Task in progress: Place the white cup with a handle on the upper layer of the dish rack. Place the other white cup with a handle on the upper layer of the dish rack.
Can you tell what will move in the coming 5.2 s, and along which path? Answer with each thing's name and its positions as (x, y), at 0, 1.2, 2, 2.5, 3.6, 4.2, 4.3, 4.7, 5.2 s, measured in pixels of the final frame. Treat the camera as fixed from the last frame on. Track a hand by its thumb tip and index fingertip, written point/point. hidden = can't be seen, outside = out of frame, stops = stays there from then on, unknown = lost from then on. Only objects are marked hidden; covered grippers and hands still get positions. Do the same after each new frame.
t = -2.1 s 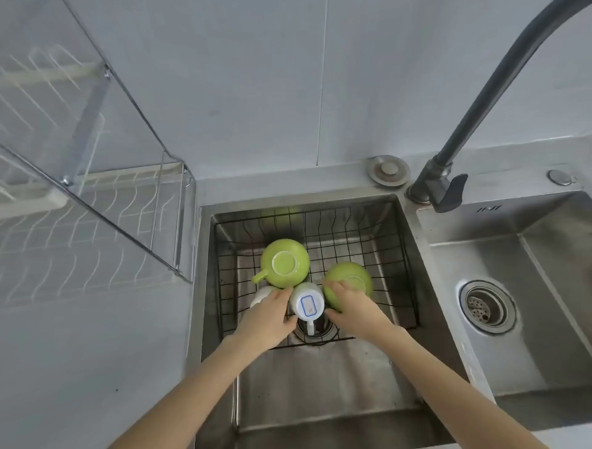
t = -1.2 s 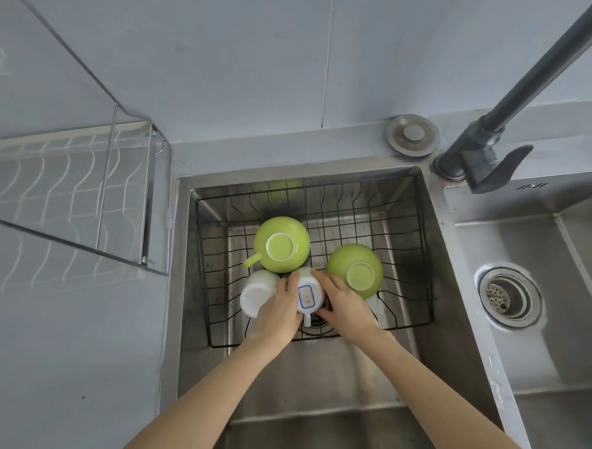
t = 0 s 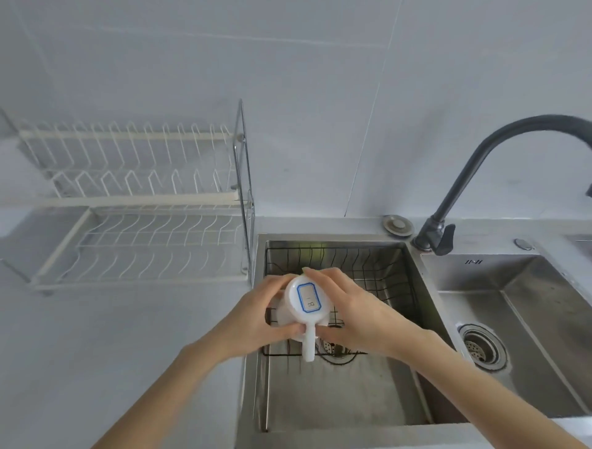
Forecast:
white cup with blue label: (305, 305) (158, 124) (193, 163) stops
left hand: (310, 329)/(307, 277) (154, 131)/(157, 94) (189, 165)/(188, 145) (179, 151)/(182, 125) (295, 178)/(293, 132) (313, 267)/(311, 232) (310, 279)/(310, 244) (302, 315)/(302, 288) (297, 330)/(294, 301)
right hand: (305, 324)/(296, 261) (159, 133)/(142, 75) (188, 166)/(178, 135) (194, 151)/(179, 112) (330, 203)/(321, 158) (346, 270)/(336, 235) (346, 279)/(334, 248) (335, 309)/(319, 284) (317, 328)/(303, 305)

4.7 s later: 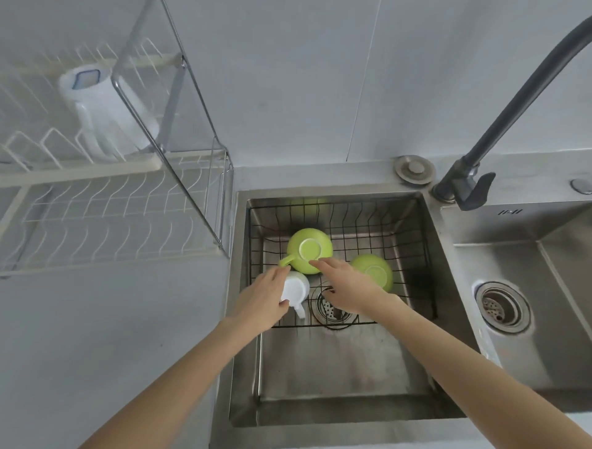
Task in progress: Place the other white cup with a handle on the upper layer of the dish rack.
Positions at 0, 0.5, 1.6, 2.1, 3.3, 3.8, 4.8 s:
plain white cup: (295, 289) (293, 290) (307, 288) (286, 306) outside outside (18, 121)
left hand: (287, 295)/(289, 261) (287, 302)/(285, 268) (307, 304)/(308, 256) (279, 346)/(282, 274) outside outside outside
right hand: (328, 287)/(309, 255) (311, 299)/(297, 272) (313, 306)/(309, 260) (279, 343)/(270, 272) outside outside outside

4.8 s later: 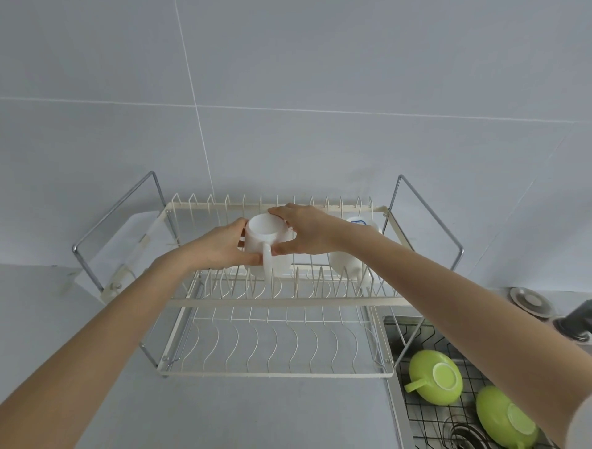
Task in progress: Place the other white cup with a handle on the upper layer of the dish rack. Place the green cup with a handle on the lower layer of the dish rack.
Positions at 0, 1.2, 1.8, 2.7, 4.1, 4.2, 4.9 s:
green cup with handle: (507, 418) (507, 418) (507, 418) (511, 413) (533, 416) (542, 421) outside
left hand: (269, 259)/(258, 225) (510, 292)/(493, 219) outside/(568, 299) (545, 418)/(502, 374) (559, 429)/(516, 398) outside/(526, 404) outside/(495, 429)
right hand: (269, 251)/(269, 213) (551, 313)/(555, 240) outside (549, 423)/(533, 387) (563, 403)/(552, 380) (575, 407)/(561, 384) outside/(561, 418)

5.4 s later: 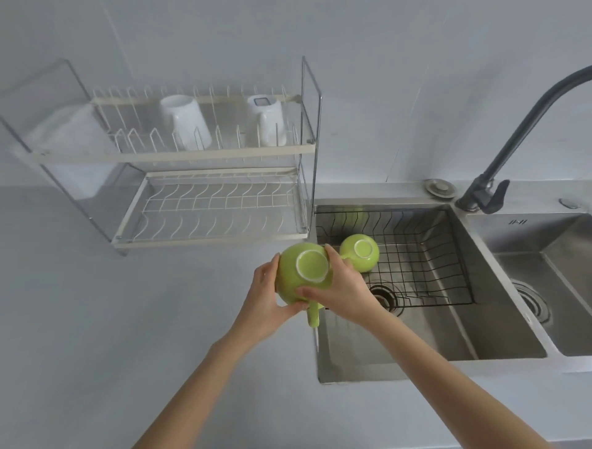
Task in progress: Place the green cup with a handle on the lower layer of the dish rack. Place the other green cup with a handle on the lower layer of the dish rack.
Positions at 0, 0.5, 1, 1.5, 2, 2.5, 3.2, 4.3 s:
green cup with handle: (304, 273) (264, 249) (259, 207) (264, 208) stops
left hand: (308, 301)/(278, 249) (266, 272)/(241, 228) (260, 224)/(248, 201) (263, 223)/(251, 205) (257, 222)/(242, 196) (255, 235)/(247, 204) (347, 266)/(339, 237) (370, 247)/(355, 230)
right hand: (296, 290)/(324, 240) (253, 260)/(284, 214) (250, 211)/(275, 182) (254, 209)/(277, 187) (253, 208)/(277, 183) (272, 236)/(284, 206) (369, 271)/(372, 239) (375, 259)/(379, 250)

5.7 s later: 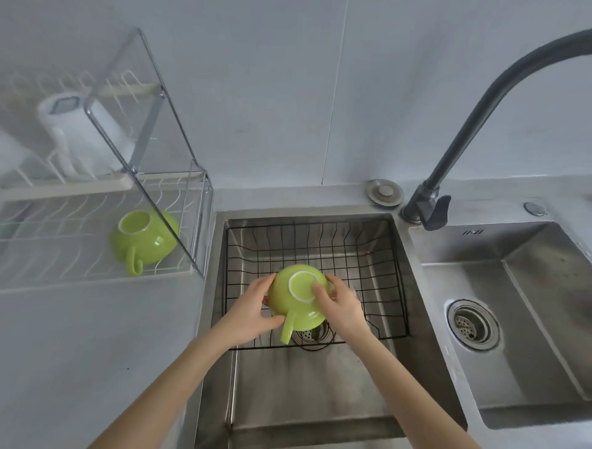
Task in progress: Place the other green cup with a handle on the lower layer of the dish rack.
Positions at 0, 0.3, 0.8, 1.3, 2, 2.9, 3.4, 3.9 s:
green cup with handle: (301, 296) (290, 307) (227, 335) (111, 333) (50, 274) (53, 245) (39, 244) (66, 243)
left hand: (289, 317)/(279, 270) (283, 337)/(263, 279) (210, 372)/(192, 303) (96, 376)/(82, 303) (32, 303)/(20, 246) (36, 261)/(32, 221) (19, 252)/(22, 213) (66, 258)/(51, 217)
right hand: (310, 284)/(321, 272) (276, 315)/(312, 271) (200, 349)/(250, 289) (68, 368)/(138, 287) (10, 289)/(74, 232) (30, 248)/(74, 216) (46, 232)/(71, 204) (119, 254)/(138, 214)

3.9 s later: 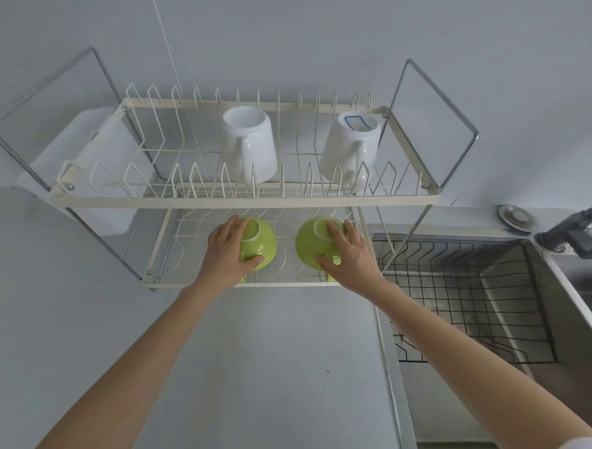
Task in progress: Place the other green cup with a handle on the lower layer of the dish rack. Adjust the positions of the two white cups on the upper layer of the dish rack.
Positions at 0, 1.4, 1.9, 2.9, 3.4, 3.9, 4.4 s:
plain white cup: (248, 145) (248, 145) (248, 145) (248, 145) (262, 147) (299, 148) (302, 151)
green cup with handle: (253, 243) (272, 245) stops
left hand: (261, 258)/(244, 218) (278, 260)/(263, 221) (292, 295)/(278, 252) (271, 128)/(264, 98) (265, 139)/(262, 122) (312, 145)/(307, 113) (310, 150)/(311, 118)
right hand: (317, 258)/(328, 221) (324, 268)/(337, 224) (346, 307)/(353, 253) (365, 140)/(361, 101) (355, 145)/(347, 125) (358, 149)/(356, 130) (362, 152)/(354, 125)

